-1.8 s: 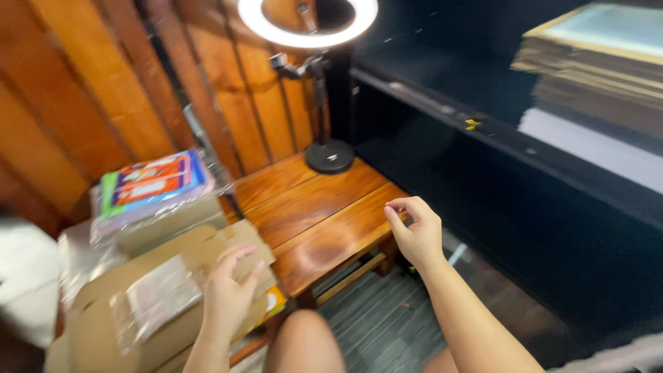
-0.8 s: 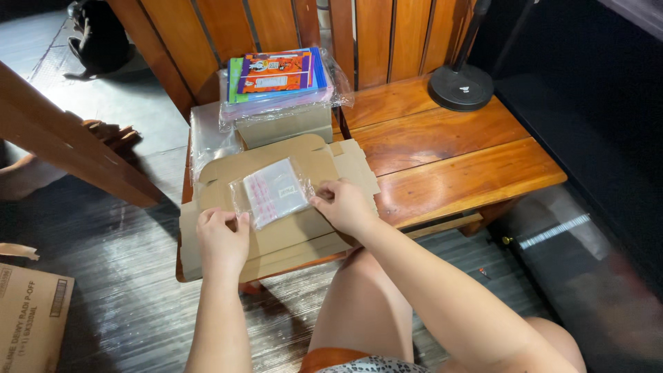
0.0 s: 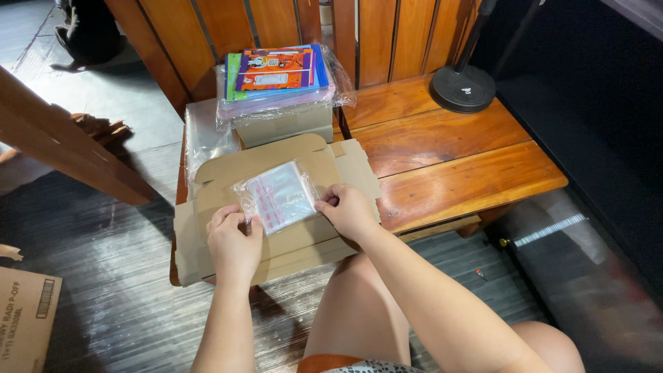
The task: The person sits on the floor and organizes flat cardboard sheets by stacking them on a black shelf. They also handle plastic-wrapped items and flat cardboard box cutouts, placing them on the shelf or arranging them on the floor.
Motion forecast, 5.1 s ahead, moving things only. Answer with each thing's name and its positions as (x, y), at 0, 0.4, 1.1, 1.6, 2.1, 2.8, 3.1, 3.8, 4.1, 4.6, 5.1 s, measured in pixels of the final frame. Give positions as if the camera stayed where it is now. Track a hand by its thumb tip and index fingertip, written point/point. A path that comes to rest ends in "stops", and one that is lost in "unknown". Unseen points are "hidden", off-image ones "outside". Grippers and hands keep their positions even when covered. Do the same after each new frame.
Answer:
small clear packet of plastic bags: (278, 196) (285, 189) (615, 58) outside outside outside outside stops
left hand: (257, 221)/(249, 223) (264, 215)/(260, 215) (592, 104)/(573, 66) outside outside outside outside outside outside outside outside
right hand: (320, 205)/(323, 204) (329, 196)/(328, 198) outside unknown

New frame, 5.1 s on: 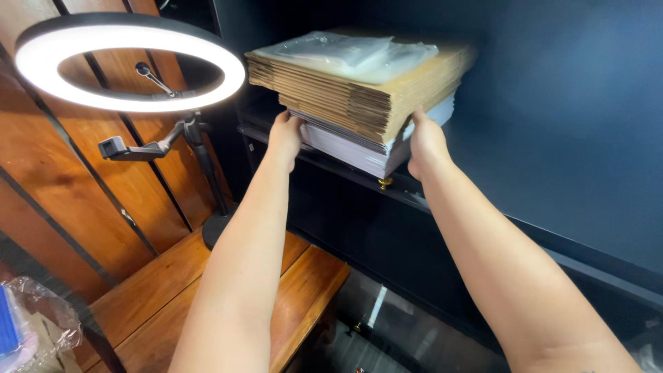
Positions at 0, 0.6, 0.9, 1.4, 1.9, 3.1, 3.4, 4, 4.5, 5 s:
thick stack of brown cardboard and white sheets: (357, 98) (327, 88) (325, 87) (321, 86) (317, 82) hidden hidden hidden hidden hidden
left hand: (303, 115)/(294, 111) (268, 113)/(257, 99) (264, 109)/(262, 93) (294, 108)/(273, 115) (291, 107)/(273, 114) outside outside outside outside outside
right hand: (413, 100)/(425, 118) (360, 84)/(377, 100) (360, 85)/(365, 96) (353, 90)/(347, 91) (355, 102)/(360, 97) outside outside outside outside outside

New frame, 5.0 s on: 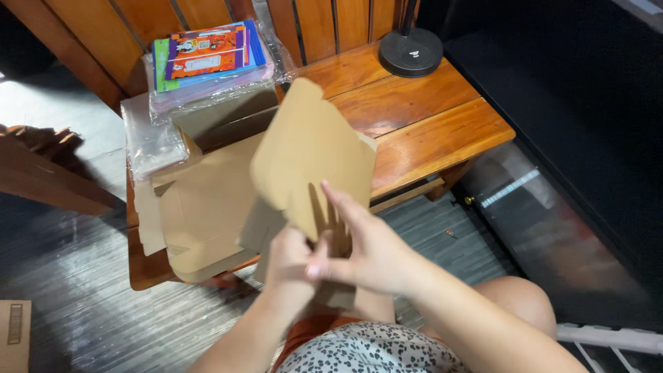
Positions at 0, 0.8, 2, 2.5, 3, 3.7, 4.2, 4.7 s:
bundle of flat cardboard box cutouts: (311, 171) (386, 189) (425, 151) stops
single flat cardboard box cutout: hidden (387, 186) (425, 148) stops
left hand: (330, 232)/(326, 236) (337, 204)/(309, 180) (390, 160)/(373, 143) (415, 160)/(389, 140) (418, 159)/(392, 139) (417, 160)/(390, 138) (417, 166)/(390, 143) (407, 165)/(393, 144)
right hand: (308, 273)/(325, 180) (430, 234)/(424, 228) (501, 179)/(505, 179) (492, 174)/(493, 175) (518, 256)/(524, 254) (551, 292)/(546, 285) (542, 351)/(549, 350) outside/(553, 357)

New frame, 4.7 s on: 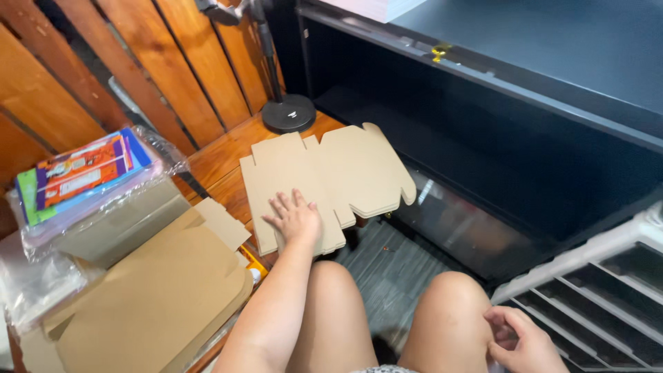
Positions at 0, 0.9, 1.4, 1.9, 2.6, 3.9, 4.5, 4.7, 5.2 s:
bundle of flat cardboard box cutouts: (319, 186) (319, 186) (323, 185) (327, 184) (326, 180) (334, 160) stops
single flat cardboard box cutout: (319, 183) (318, 185) (323, 186) (327, 185) (328, 185) (331, 169) (289, 179) (284, 190) (284, 191)
left hand: (311, 204)/(294, 191) (291, 219)/(264, 210) (292, 219)/(269, 208) (265, 209)/(223, 207) (295, 215)/(266, 202) (305, 199)/(303, 196) (223, 207)/(257, 197) (251, 212)/(251, 215) (259, 219)/(258, 227)
right hand: (490, 345)/(485, 319) (421, 197)/(424, 189) (406, 186)/(412, 178) (406, 184)/(413, 176) (411, 183)/(421, 175) (413, 149)/(388, 156) (341, 205)/(344, 197) (339, 203)/(343, 200) (332, 204)/(331, 204)

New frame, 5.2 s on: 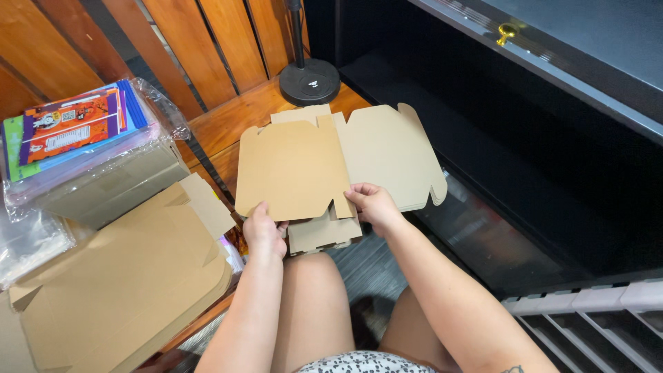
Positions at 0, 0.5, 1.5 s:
single flat cardboard box cutout: (295, 170) (343, 152) (330, 161)
left hand: (264, 198)/(262, 205) (291, 180)/(272, 180) (282, 201)/(265, 194)
right hand: (345, 192)/(344, 191) (371, 187)/(375, 181) (403, 181)/(411, 179)

